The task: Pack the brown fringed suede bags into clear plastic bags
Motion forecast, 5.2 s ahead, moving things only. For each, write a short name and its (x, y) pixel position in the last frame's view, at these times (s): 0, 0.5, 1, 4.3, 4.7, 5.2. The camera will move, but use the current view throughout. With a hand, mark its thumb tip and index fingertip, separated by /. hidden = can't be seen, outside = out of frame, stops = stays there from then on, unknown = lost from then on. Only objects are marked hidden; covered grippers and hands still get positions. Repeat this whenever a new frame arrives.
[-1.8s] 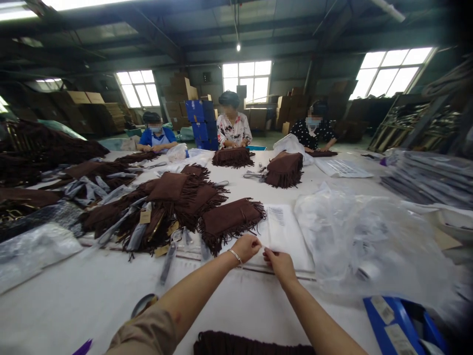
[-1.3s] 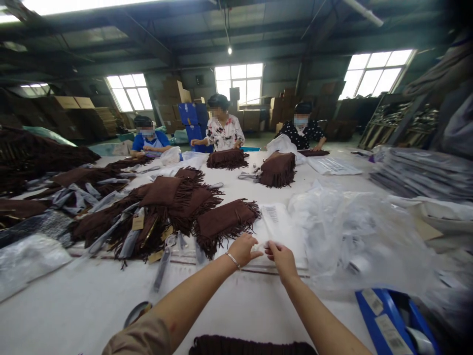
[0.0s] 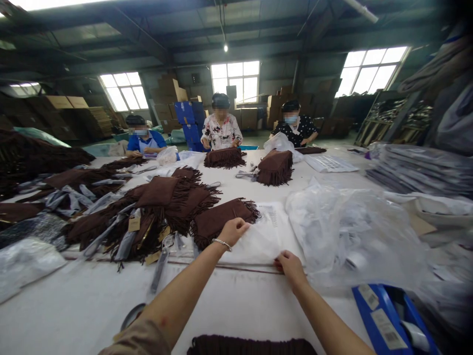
clear plastic bag: (260, 238) (275, 256) (271, 293) outside outside outside
left hand: (252, 229)/(249, 234) (271, 285)/(268, 276) (214, 291)/(216, 284) outside outside outside
right hand: (270, 253)/(271, 262) (294, 277)/(283, 264) (335, 330)/(336, 301) outside outside outside

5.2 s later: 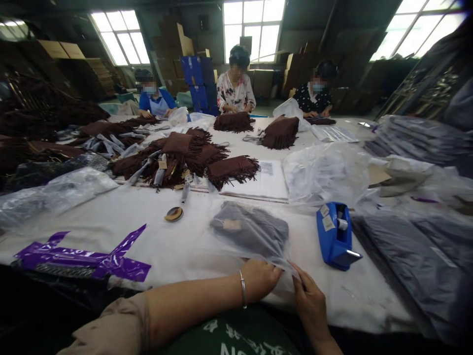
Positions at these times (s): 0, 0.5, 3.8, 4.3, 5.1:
clear plastic bag: (251, 245) (251, 237) (250, 231) (248, 241) (248, 247)
right hand: (295, 278)/(290, 265) (291, 288)/(289, 272) unknown

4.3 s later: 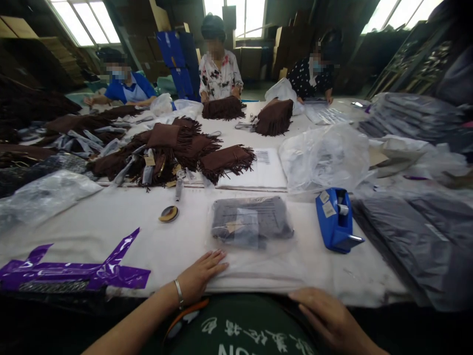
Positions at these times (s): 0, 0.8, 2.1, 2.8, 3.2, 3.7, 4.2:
brown fringed suede bag: (250, 220) (250, 220) (269, 232) (250, 229) (241, 229) (237, 234) (230, 230)
left hand: (203, 282)/(228, 265) (202, 244)/(202, 248) (246, 236)/(242, 236) (244, 233)/(241, 235) (242, 233)/(240, 235) (235, 233)/(233, 227) (222, 230)/(219, 233)
right hand: (304, 308)/(287, 292) (294, 260)/(293, 263) (370, 244)/(363, 243) (337, 237)/(339, 225) (261, 236)/(250, 216) (266, 221)/(264, 211) (226, 239)/(230, 235)

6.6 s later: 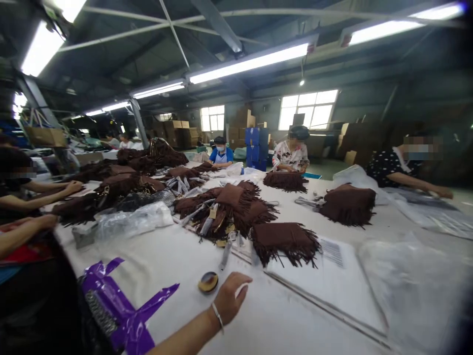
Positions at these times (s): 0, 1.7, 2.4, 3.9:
brown fringed suede bag: (231, 195) (274, 233) outside outside
left hand: (246, 288)/(252, 283) (263, 235)/(274, 226) outside (218, 320)/(229, 315)

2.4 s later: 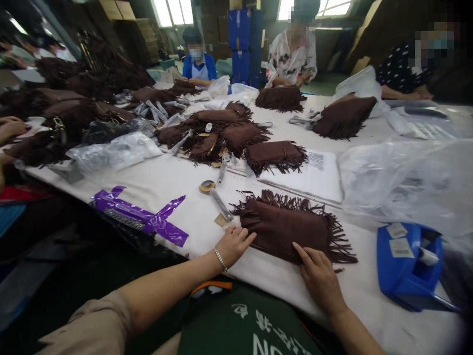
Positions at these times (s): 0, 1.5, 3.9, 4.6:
brown fringed suede bag: (290, 231) (274, 242) (274, 239) (298, 250)
left hand: (248, 243)/(257, 235) (222, 207)/(230, 204) (216, 233)/(224, 224) (226, 251)/(224, 245)
right hand: (303, 261)/(295, 243) (236, 218)/(236, 218) unknown

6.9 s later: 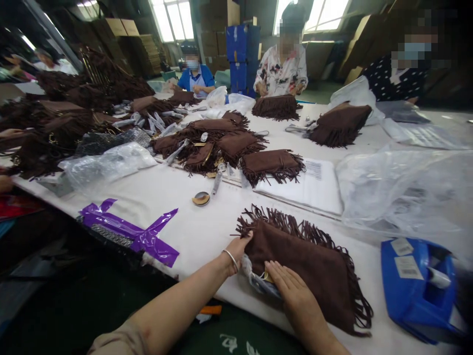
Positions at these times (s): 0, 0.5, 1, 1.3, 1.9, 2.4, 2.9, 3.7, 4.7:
brown fringed suede bag: (305, 268) (300, 272) (306, 268) (301, 265) (310, 281) (296, 265) (295, 270) (299, 263) (293, 260)
right hand: (287, 288)/(267, 267) (284, 297)/(266, 277) (329, 288)/(327, 265) (412, 354)/(383, 333) (427, 320)/(370, 283) (321, 297)/(315, 269) (356, 266)/(334, 270) (306, 300)/(297, 264) (284, 280)/(282, 254)

